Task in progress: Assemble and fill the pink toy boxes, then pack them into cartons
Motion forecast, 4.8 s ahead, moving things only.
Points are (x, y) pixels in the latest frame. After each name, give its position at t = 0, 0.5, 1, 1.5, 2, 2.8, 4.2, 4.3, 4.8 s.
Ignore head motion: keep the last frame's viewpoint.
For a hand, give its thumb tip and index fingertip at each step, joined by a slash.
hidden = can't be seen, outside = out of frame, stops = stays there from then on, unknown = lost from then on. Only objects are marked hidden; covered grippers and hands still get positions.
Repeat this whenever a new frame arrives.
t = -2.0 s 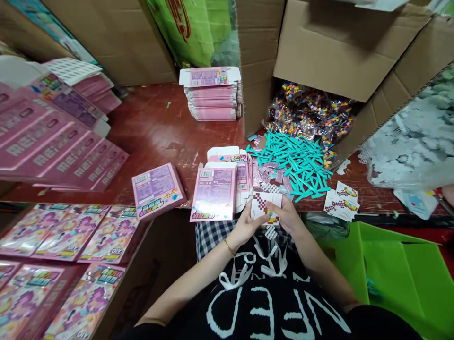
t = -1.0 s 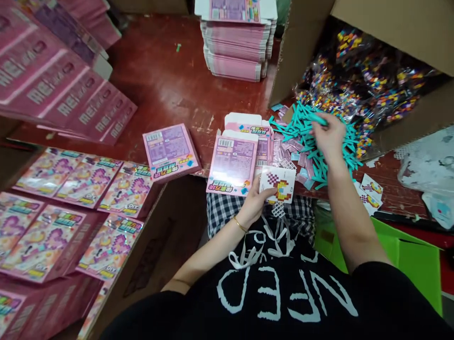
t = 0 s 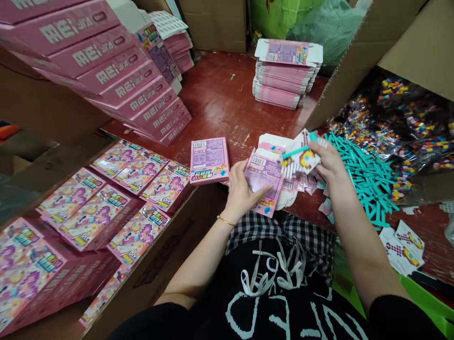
pink toy box: (263, 183) (264, 182) (270, 244) (280, 243) (286, 241) (204, 153) (212, 153) stops
pink toy box: (284, 167) (284, 167) (284, 167) (284, 167) (284, 167) (284, 167) (292, 229) (296, 232) (303, 239)
white pattern cards with pegboard: (301, 157) (273, 152) hidden hidden hidden hidden hidden hidden hidden
teal plastic tools: (299, 148) (273, 146) hidden hidden hidden hidden hidden hidden hidden
left hand: (274, 190)/(254, 163) (266, 187)/(246, 165) (278, 222)/(270, 209) (277, 211)/(270, 202) (279, 202)/(275, 201) (195, 133)/(189, 134) (285, 188)/(272, 187) (286, 193)/(269, 183) (295, 202)/(285, 201)
right hand: (302, 145)/(305, 143) (268, 152)/(271, 148) (276, 225)/(270, 216) (300, 219)/(300, 212) (306, 211)/(301, 204) (307, 207)/(304, 204) (304, 205)/(302, 200) (302, 206)/(305, 198) (315, 202)/(306, 197)

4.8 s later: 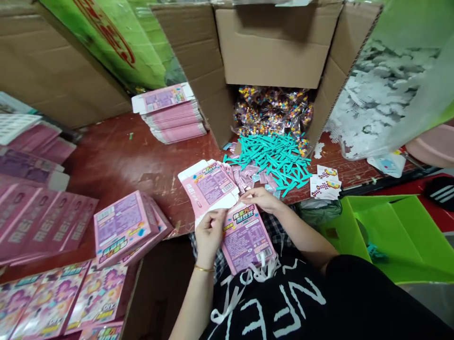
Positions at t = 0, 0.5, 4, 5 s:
pink toy box: (245, 236) (233, 237) (204, 194) (204, 194)
left hand: (226, 212)/(224, 216) (221, 213)/(214, 215) (265, 131)/(267, 122) (253, 215)/(253, 207)
right hand: (240, 201)/(239, 200) (254, 239)/(242, 194) unknown

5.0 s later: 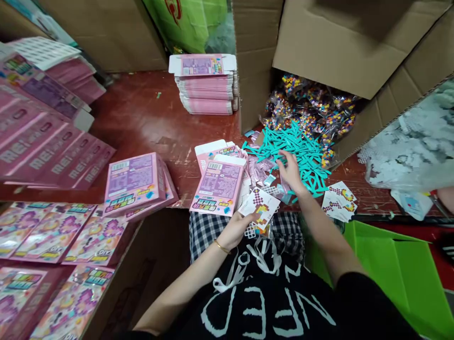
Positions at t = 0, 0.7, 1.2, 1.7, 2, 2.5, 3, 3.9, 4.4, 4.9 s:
pink toy box: (219, 186) (219, 186) (219, 190) (228, 195) (233, 222) (238, 242) (233, 234) (241, 236) stops
white pattern cards with pegboard: (260, 207) (249, 202) (241, 171) (222, 167) (218, 190) (227, 208) hidden hidden hidden hidden
teal plastic tools: (282, 158) (253, 189) (250, 163) (233, 157) (244, 160) (244, 212) hidden hidden hidden hidden
left hand: (263, 214)/(263, 205) (251, 211)/(255, 201) (238, 199)/(215, 173) (229, 199)/(207, 176) (226, 222)/(212, 201) (231, 238)/(216, 216) (224, 224)/(209, 209) (223, 215)/(219, 213) (227, 216)/(223, 212) (239, 226)/(223, 210)
right hand: (279, 163)/(278, 155) (263, 220)/(247, 214) (241, 161)/(248, 151) (222, 165)/(223, 155) (234, 164)/(233, 151) (238, 202)/(229, 198) (232, 215)/(227, 203) (238, 211)/(241, 210) (246, 211)/(247, 207) (242, 215)/(240, 209)

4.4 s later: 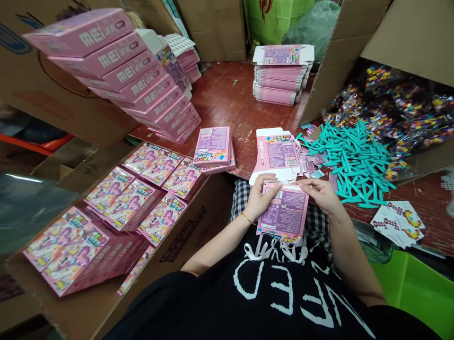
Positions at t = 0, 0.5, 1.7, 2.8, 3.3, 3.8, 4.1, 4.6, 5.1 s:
pink toy box: (284, 210) (283, 211) (284, 212) (257, 181) (206, 139) (208, 142) (207, 142) (204, 143) (203, 145)
left hand: (280, 185)/(275, 183) (289, 197)/(277, 180) (289, 197)/(278, 187) (262, 179)/(250, 161) (206, 147)/(200, 145) (210, 161)/(198, 147) (203, 168)/(197, 160) (199, 170)/(198, 167) (198, 168)/(196, 157)
right hand: (298, 187)/(296, 186) (294, 189)/(291, 184) (301, 203)/(297, 189) (277, 205)/(290, 169) (259, 206)/(256, 201) (272, 185)/(270, 181) (242, 167)/(238, 158) (218, 166)/(207, 154) (217, 167)/(206, 154)

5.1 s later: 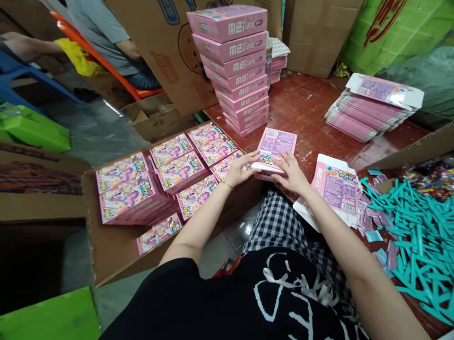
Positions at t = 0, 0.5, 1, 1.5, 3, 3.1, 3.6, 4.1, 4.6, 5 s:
pink toy box: (275, 151) (275, 150) (275, 149) (276, 153) (331, 226) (334, 227) (330, 227) (320, 268) (331, 267) (315, 256)
left hand: (260, 170)/(261, 158) (260, 170)/(256, 169) (260, 167)/(258, 160) (272, 167)/(277, 179) (337, 202)/(344, 176) (334, 206)/(343, 179) (330, 218)/(339, 181) (318, 262)/(328, 228) (325, 275)/(323, 226) (318, 253)/(315, 216)
right hand: (274, 176)/(270, 159) (275, 175)/(271, 160) (274, 172)/(271, 160) (280, 185)/(275, 165) (352, 225)/(354, 215) (353, 224)/(357, 215) (352, 222)/(352, 214) (380, 281)/(357, 241) (358, 265)/(346, 249) (341, 237)/(330, 226)

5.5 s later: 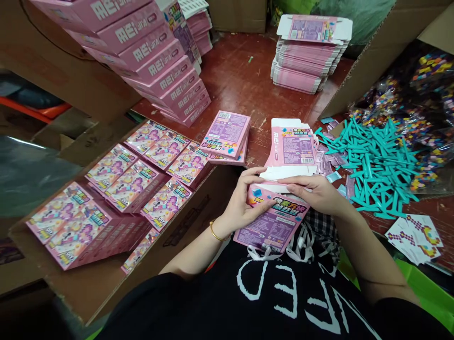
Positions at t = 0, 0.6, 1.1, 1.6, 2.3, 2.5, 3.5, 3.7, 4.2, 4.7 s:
pink toy box: (271, 218) (279, 222) (278, 222) (280, 219) (277, 217) (279, 211) (263, 220) (262, 221) (264, 223) (268, 213)
left hand: (275, 204)/(268, 183) (281, 225)/(267, 177) (272, 247)/(264, 194) (279, 262)/(270, 195) (278, 249)/(272, 194) (280, 234)/(272, 185) (260, 189)/(254, 175) (250, 179)/(254, 175) (258, 179)/(254, 189) (267, 200)/(268, 181)
right hand: (289, 187)/(277, 183) (282, 190)/(270, 191) (306, 238)/(298, 229) (300, 242)/(284, 238) (291, 240)/(285, 230) (299, 207)/(298, 210) (278, 199)/(269, 191) (279, 186)/(272, 184) (290, 191)/(280, 187) (286, 191)/(283, 180)

